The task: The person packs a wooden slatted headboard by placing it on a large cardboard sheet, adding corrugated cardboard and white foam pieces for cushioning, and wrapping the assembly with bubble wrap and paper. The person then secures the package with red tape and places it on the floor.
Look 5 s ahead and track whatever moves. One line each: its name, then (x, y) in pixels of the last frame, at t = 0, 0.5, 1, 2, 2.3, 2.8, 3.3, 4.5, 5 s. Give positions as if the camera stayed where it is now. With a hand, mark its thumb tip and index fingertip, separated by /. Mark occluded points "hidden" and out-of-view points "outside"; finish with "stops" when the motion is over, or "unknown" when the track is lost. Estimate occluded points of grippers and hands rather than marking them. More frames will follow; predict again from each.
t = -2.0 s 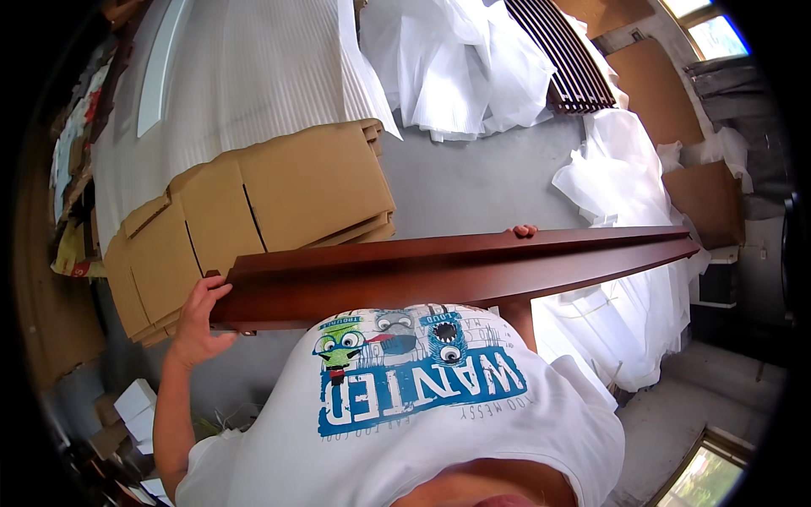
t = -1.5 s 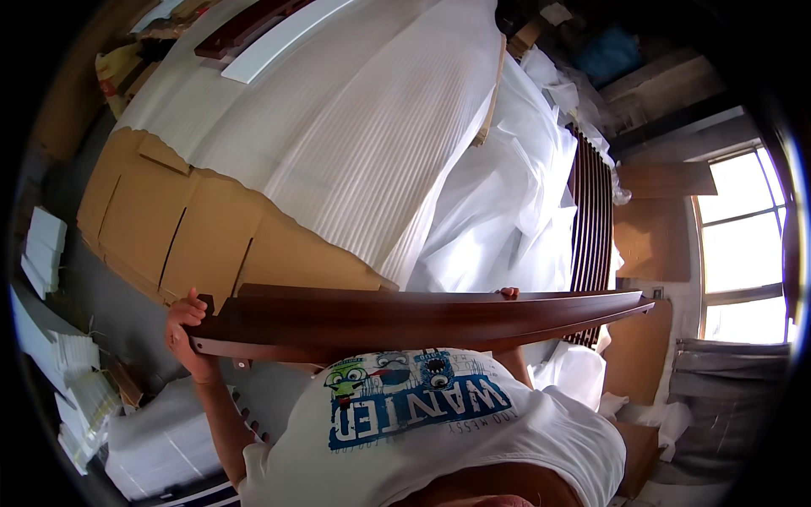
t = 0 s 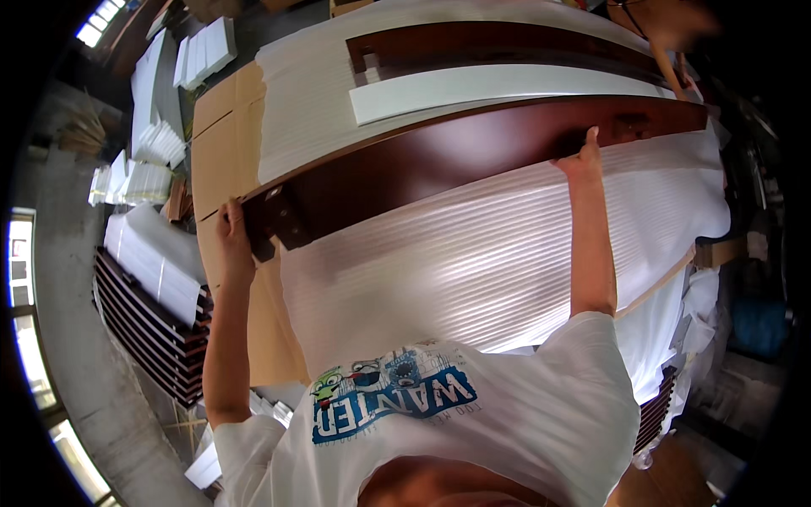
dark red wooden bed rail: (494, 150) (514, 64) (501, 61) (477, 73) (478, 70) (506, 60) (493, 68) stops
left hand: (232, 201)/(248, 207) (343, 74)/(336, 90) (384, 117)/(366, 79) (385, 126)/(357, 96) (385, 124)/(358, 100) (382, 117)/(356, 98) (221, 345)/(214, 334) (194, 278)/(194, 280) (170, 175)/(170, 177)
right hand: (593, 126)/(573, 124) (529, 65)/(505, 63) (562, 55)/(521, 47) (517, 83)/(502, 84) (516, 82)/(503, 89) (499, 82)/(494, 99) (277, 253)/(280, 235) (250, 225)/(250, 217) (331, 123)/(349, 133)

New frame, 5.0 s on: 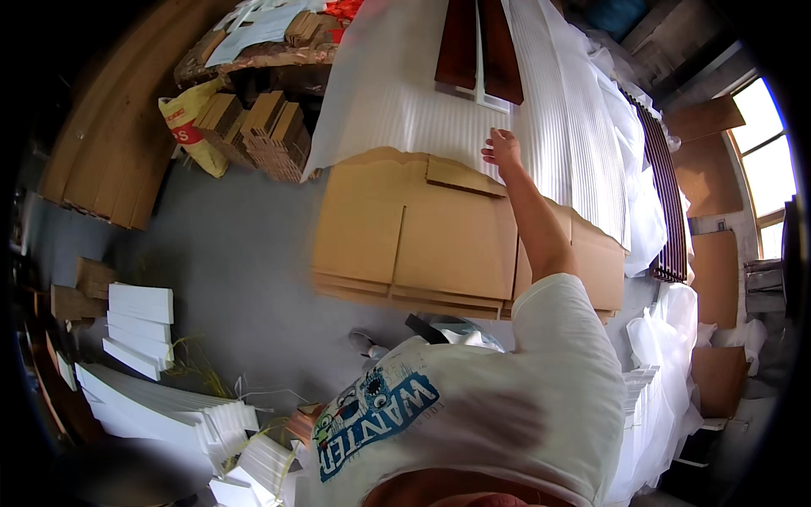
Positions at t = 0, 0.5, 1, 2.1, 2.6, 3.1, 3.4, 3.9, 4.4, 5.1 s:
dark red wooden bed rail: (499, 46) (498, 58) (487, 58) (435, 1) stops
honeycomb cardboard block: hidden hidden hidden (297, 144) (311, 149) (333, 181) (346, 191) stops
honeycomb cardboard block: hidden hidden hidden hidden hidden (314, 163) (319, 164) (332, 177) (327, 172) (309, 189)
honeycomb cardboard block: hidden hidden hidden hidden (314, 124) (314, 124) (314, 124) (322, 126) (349, 165) (331, 174)
left hand: (313, 409)/(316, 410) (287, 372)/(289, 375) (265, 347)/(266, 347) (197, 240)/(201, 245) (235, 208)/(239, 198) (302, 200)/(301, 201) (300, 205)/(299, 207) (301, 208)/(302, 204) (329, 180)/(314, 173) (308, 203)/(301, 191)
right hand: (491, 130)/(493, 131) (520, 97)/(517, 115) (515, 94)/(513, 113) (306, 184)/(312, 185) (312, 164)/(330, 166) (333, 187)/(347, 184) (318, 168)/(326, 171) (337, 131)/(341, 127) (366, 182)/(375, 188) (344, 196)/(348, 199)

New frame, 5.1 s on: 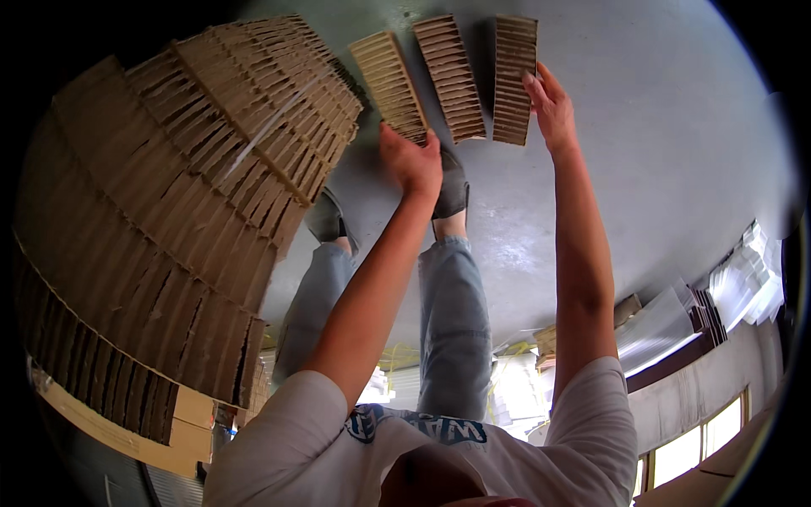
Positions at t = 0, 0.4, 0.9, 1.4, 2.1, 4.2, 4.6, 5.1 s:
honeycomb cardboard block: (450, 79) (510, 230) hidden hidden hidden hidden hidden hidden
honeycomb cardboard block: (390, 86) (435, 220) hidden hidden hidden hidden hidden hidden
honeycomb cardboard block: (513, 80) (603, 282) hidden hidden hidden hidden hidden hidden
left hand: (429, 132)/(385, 119) (464, 298)/(413, 256) unknown
right hand: (525, 76)/(524, 67) (582, 264)/(595, 225) unknown

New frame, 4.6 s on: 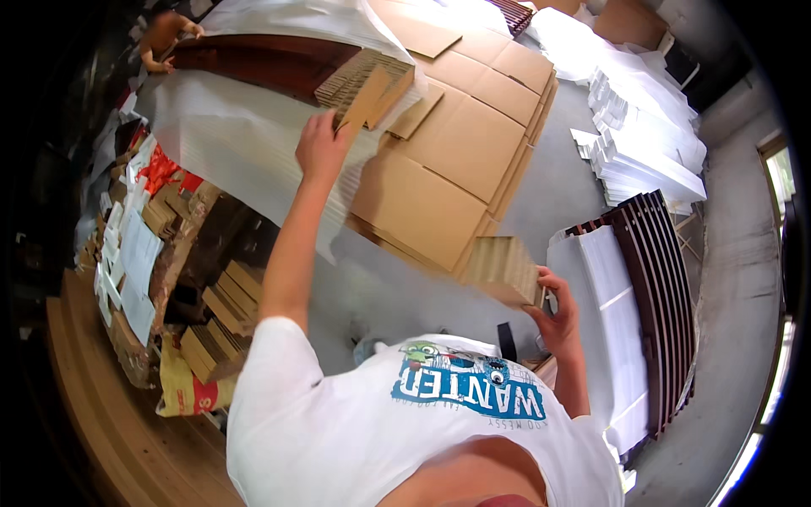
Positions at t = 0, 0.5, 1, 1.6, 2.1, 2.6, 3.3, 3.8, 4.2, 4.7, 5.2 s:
honeycomb cardboard block: (362, 101) (402, 91) (408, 88) (408, 91) (408, 91) (408, 91) hidden hidden hidden hidden hidden
honeycomb cardboard block: (504, 270) (502, 155) (419, 104) (429, 94) (429, 94) (429, 94) (429, 94) (439, 92) (527, 40) (432, 79) (430, 94)
large white foam wrap sheet: (253, 133) (253, 133) (253, 133) (317, 52) (313, 65) (277, 82) (386, 88) (382, 93) (381, 102) (349, 61) (349, 61)
left hand: (336, 129)/(326, 116) (401, 109)/(400, 92) (377, 104)/(369, 104) (402, 134)/(382, 131) (298, 225)/(298, 234) (362, 101)/(355, 107) (440, 92)/(431, 79) (422, 75)/(418, 83) (441, 99)/(440, 96) (446, 113)/(442, 112) (444, 112)/(406, 89)
right hand: (518, 307)/(531, 282) (535, 157)/(527, 141) (436, 98)/(428, 94) (347, 76)/(336, 62) (346, 73)/(343, 70) (297, 77)/(295, 73) (513, 47)/(514, 47) (443, 103)/(437, 100) (541, 52)/(544, 46) (444, 72)/(445, 66) (449, 92)/(446, 90)

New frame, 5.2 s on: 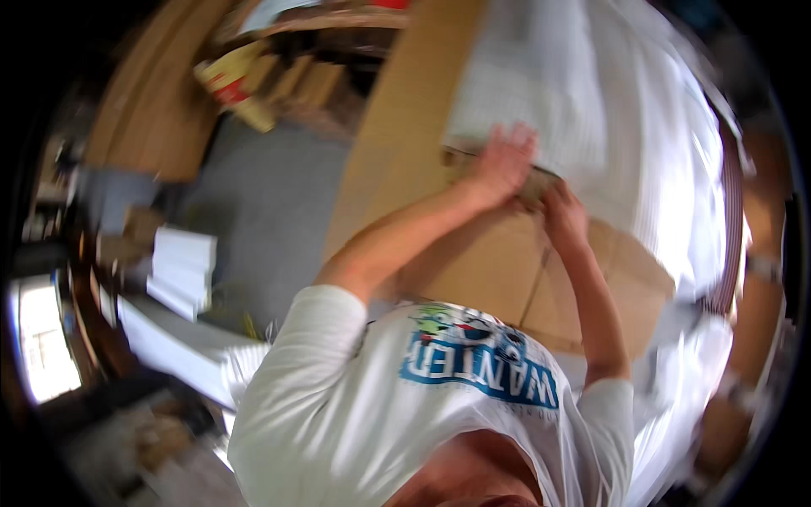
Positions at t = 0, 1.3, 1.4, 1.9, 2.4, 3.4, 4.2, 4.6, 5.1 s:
dark red wooden bed rail: hidden hidden hidden (717, 261) (717, 261) (720, 259) (749, 221) (764, 223) (769, 229)
left hand: (518, 202)/(525, 148) (690, 314)/(692, 311) (697, 328)/(699, 325) (705, 331)/(705, 327) (718, 318)/(715, 317) (707, 281)/(702, 277) (715, 317)/(711, 319) (708, 344)/(701, 344) (733, 297)/(726, 300)
right hand: (546, 203)/(546, 198) (653, 406)/(653, 406) (663, 410)/(662, 410) (699, 365)/(697, 365) (711, 329)/(709, 329) (707, 288)/(707, 289) (746, 223)/(737, 221) (759, 215)/(754, 212) (755, 260)/(752, 259)

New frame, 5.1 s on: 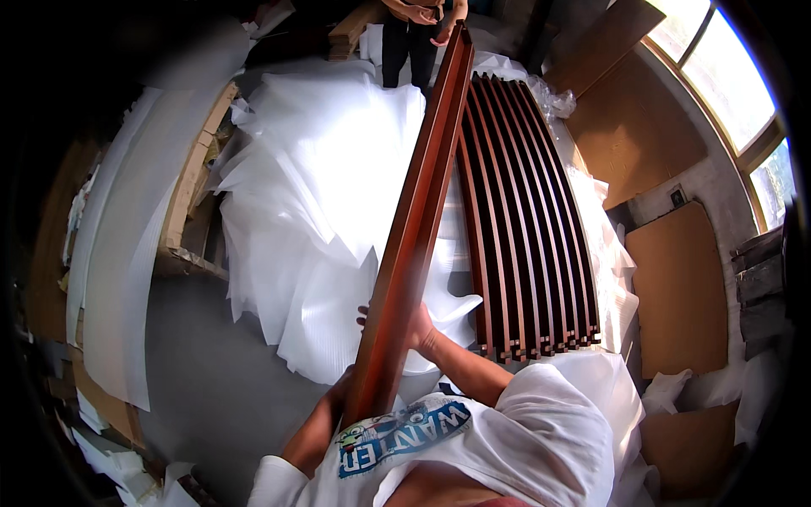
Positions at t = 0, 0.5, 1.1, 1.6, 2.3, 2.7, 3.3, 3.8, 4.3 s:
dark red wooden bed rail: (428, 171) (546, 268) (446, 396) (465, 273) (591, 375) (625, 354) (528, 216) (471, 198) (258, 226)
left hand: (377, 376)/(381, 380) (392, 403)/(388, 410) (467, 384)/(426, 384) (503, 363)/(482, 343) (533, 207)/(545, 186) (599, 273)/(621, 284) (503, 198)/(528, 210) (407, 398)/(402, 404) outside
right hand: (415, 271)/(378, 283) (570, 258)/(535, 240) (589, 404)/(574, 380) (578, 480)/(578, 457) (618, 443)/(630, 426) (654, 377)/(661, 337) (588, 419)/(560, 412) (494, 312)/(473, 322) (320, 348)/(313, 357)

